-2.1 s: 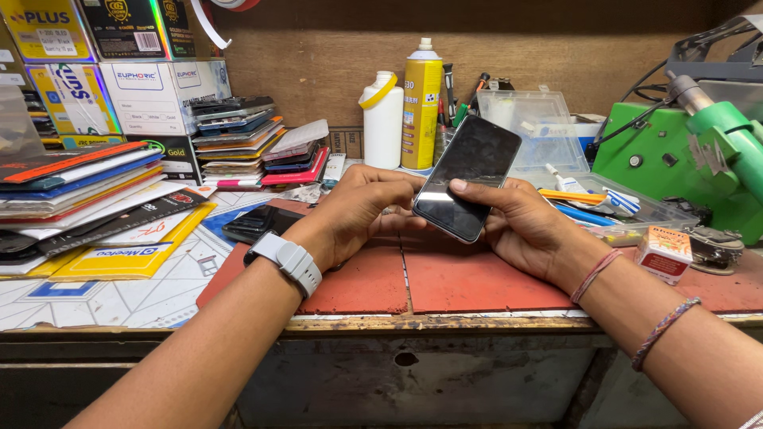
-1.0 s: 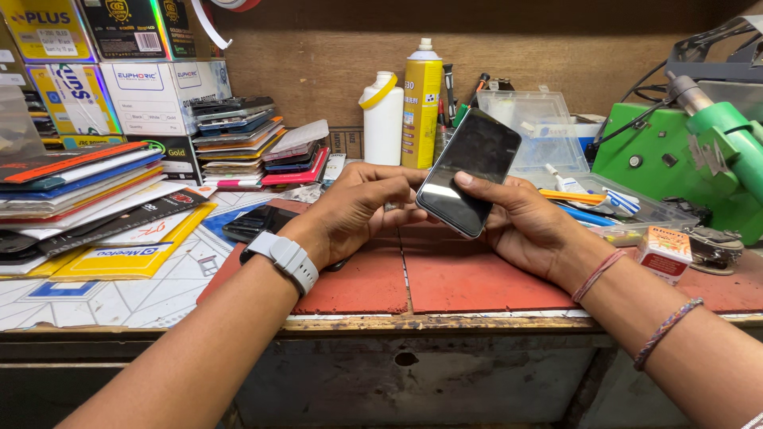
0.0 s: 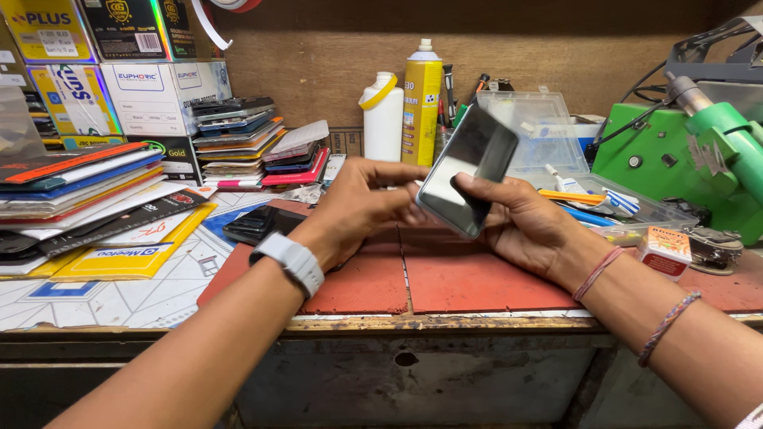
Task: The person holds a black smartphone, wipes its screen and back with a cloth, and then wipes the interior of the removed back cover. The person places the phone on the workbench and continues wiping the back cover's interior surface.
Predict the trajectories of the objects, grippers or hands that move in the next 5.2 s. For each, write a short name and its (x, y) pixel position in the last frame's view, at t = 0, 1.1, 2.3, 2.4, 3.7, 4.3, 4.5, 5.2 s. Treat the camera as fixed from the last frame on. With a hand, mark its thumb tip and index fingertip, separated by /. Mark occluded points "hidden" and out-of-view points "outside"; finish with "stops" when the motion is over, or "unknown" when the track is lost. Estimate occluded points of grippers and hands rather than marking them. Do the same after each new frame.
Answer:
light blue smartphone: (467, 172) (472, 171) (441, 179) (430, 189) (465, 184) (463, 194) (463, 198) (459, 214)
left hand: (417, 191)/(432, 177) (416, 195)/(439, 178) (381, 142)/(388, 132) (372, 140)/(383, 138) (404, 168)/(421, 146) (405, 167)/(419, 161) (407, 168)/(415, 175) (398, 179)/(415, 177)
right hand: (467, 178)/(444, 177) (467, 179)/(452, 185) (484, 161)/(479, 158) (460, 188)/(459, 168) (484, 169)/(496, 162) (479, 168)/(491, 168) (474, 167)/(485, 169) (473, 177)/(476, 174)

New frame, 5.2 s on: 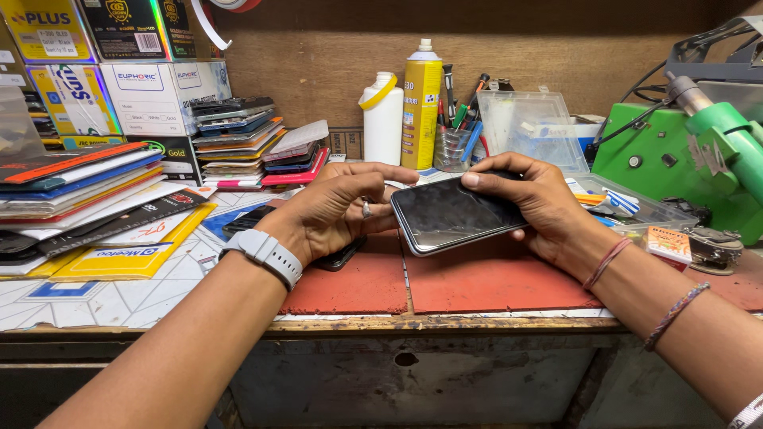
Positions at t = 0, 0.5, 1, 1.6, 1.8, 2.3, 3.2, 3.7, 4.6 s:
light blue smartphone: (459, 214) (457, 217) (456, 216) (457, 203) (443, 199) (444, 181) (411, 209) (390, 228) (390, 229)
black smartphone with round camera: (336, 255) (336, 255) (336, 255) (336, 255) (336, 255) (336, 255) (336, 255) (336, 255) (321, 175)
left hand: (397, 180)/(415, 178) (392, 187)/(412, 183) (393, 183)/(411, 182) (395, 172)/(406, 176) (385, 161)/(394, 166) (385, 163)/(391, 174) (390, 223)/(391, 189) (330, 245)/(361, 196) (356, 179)/(357, 163)
right hand: (473, 177)/(476, 175) (471, 182)/(474, 179) (471, 181)/(474, 178) (471, 172)/(474, 165) (464, 193)/(467, 163) (469, 186)/(469, 164) (446, 228)/(430, 205) (431, 259)/(421, 241) (428, 225)/(421, 183)

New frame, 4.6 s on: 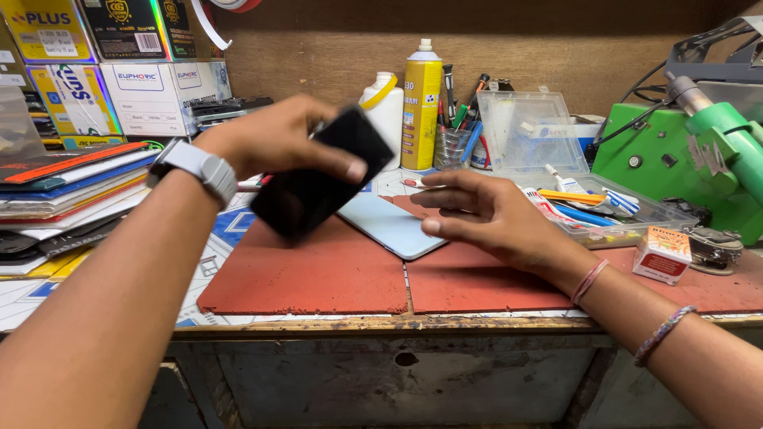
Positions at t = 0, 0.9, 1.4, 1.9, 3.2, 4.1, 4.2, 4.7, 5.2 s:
black smartphone with round camera: (322, 173) (447, 165) (449, 163) (451, 165) (452, 172) (450, 178) (446, 180) (447, 193) (456, 196)
translucent white back cover: (300, 136) (300, 136) (312, 134) (343, 122) (356, 144) (357, 161) (357, 163) (373, 175) (389, 189)
left hand: (357, 178)/(358, 162) (320, 229)/(326, 212) (312, 158)/(307, 122) (352, 112)/(336, 118) (371, 148)/(352, 136) (391, 189)/(378, 139) (393, 192)/(379, 140) (397, 200)/(392, 155) (396, 204)/(402, 178)
right hand: (429, 223)/(422, 181) (463, 193)/(448, 185) (464, 188)/(451, 178) (472, 181)/(453, 170) (482, 167)/(456, 171) (482, 167)/(455, 154) (483, 174)/(457, 156) (480, 177)/(451, 169) (486, 175)/(457, 180)

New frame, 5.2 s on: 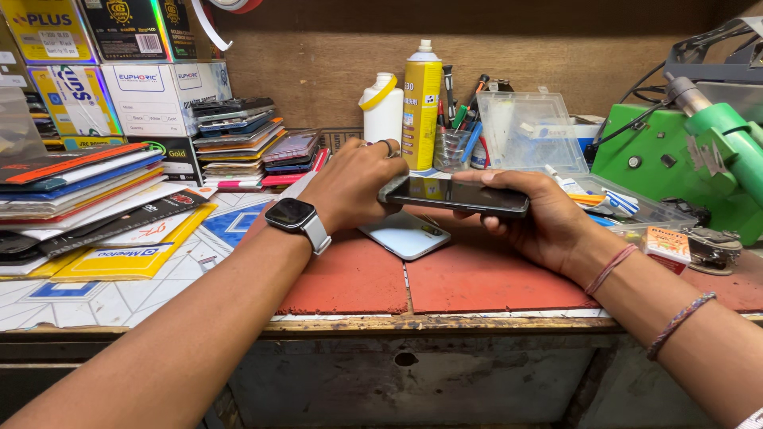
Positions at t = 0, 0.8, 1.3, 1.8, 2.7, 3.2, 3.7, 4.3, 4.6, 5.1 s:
black smartphone with round camera: (455, 195) (460, 184) (465, 182) (435, 172) (462, 133) (443, 156) (436, 163) (445, 159) (451, 158) (454, 157)
translucent white back cover: (389, 188) (385, 177) (423, 179) (408, 168) (334, 147) (305, 113) (304, 134) stops
small crumpled white cloth: (306, 196) (306, 196) (306, 196) (306, 196) (306, 196) (306, 196) (306, 196) (354, 170) (363, 198) (374, 202)
left hand: (395, 204)/(401, 178) (379, 178)/(414, 147) (420, 188)/(450, 147) (409, 179)/(443, 117) (348, 128)/(355, 103) (288, 120)/(295, 103) (315, 149)/(322, 140) (348, 148)/(351, 143) (361, 177)/(375, 189) (371, 247)/(396, 207)
right hand: (485, 174)/(457, 180) (505, 157)/(471, 178) (509, 141)/(459, 176) (475, 166)/(463, 180) (514, 141)/(500, 149) (492, 153)/(483, 167) (484, 160)/(477, 169) (495, 153)/(487, 158) (502, 150)/(495, 154) (503, 149)/(499, 155)

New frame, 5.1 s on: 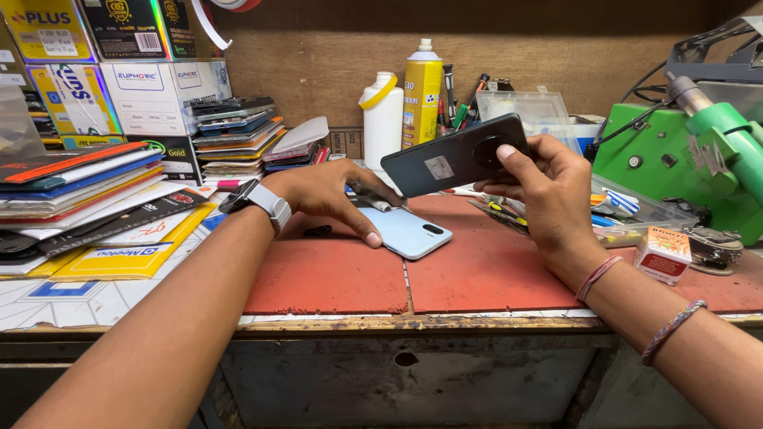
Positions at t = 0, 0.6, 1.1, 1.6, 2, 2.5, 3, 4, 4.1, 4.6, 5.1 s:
light blue smartphone: (397, 229) (340, 169) (283, 202) (249, 208) stops
black smartphone with round camera: (454, 156) (463, 149) (417, 193) (397, 241) (397, 246) (397, 243) (394, 241) (374, 229) (380, 234) stops
small crumpled white cloth: (374, 201) (312, 132) (330, 148) (348, 165) (421, 202) (409, 239) (394, 214) (355, 237) (387, 219) (408, 211) (392, 212)
left hand: (371, 246)/(397, 206) (332, 142)/(333, 138) (280, 186)/(273, 182) (347, 177)/(367, 168) (418, 198)/(422, 189) (387, 273)/(369, 211) (366, 276)/(395, 178) (378, 267)/(383, 181) (376, 268)/(380, 182) (373, 267)/(379, 177) (372, 266)/(375, 175)
right hand: (504, 148)/(500, 154) (510, 145)/(505, 156) (456, 194)/(455, 174) (426, 281)/(416, 252) (431, 221)/(425, 186) (438, 247)/(429, 240) (413, 229)/(399, 216) (417, 285)/(388, 262) (428, 248)/(410, 229) (432, 234)/(424, 222) (399, 222)/(403, 219)

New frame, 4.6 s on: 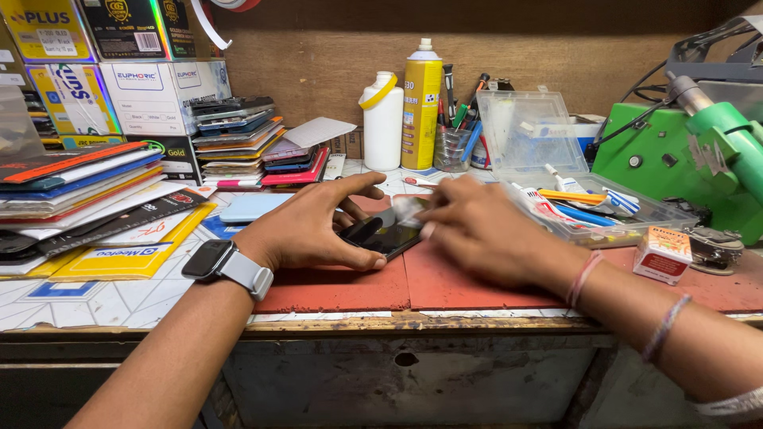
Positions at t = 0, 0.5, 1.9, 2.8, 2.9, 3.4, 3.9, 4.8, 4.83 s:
small crumpled white cloth: (409, 211) (393, 212) hidden (370, 239) (368, 243) (362, 239) (344, 227) (410, 259) (413, 255)
left hand: (374, 267)/(380, 177) (373, 266)/(376, 176) (373, 265)/(370, 169) (376, 266)/(372, 160) (372, 265)/(369, 162) stops
right hand: (433, 235)/(425, 222) (400, 223)/(404, 219) (395, 247)/(375, 216) (391, 265)/(370, 188) (393, 276)/(365, 195) (387, 284)/(352, 213) (379, 268)/(352, 224) (416, 245)/(408, 246) (416, 243)/(410, 243)

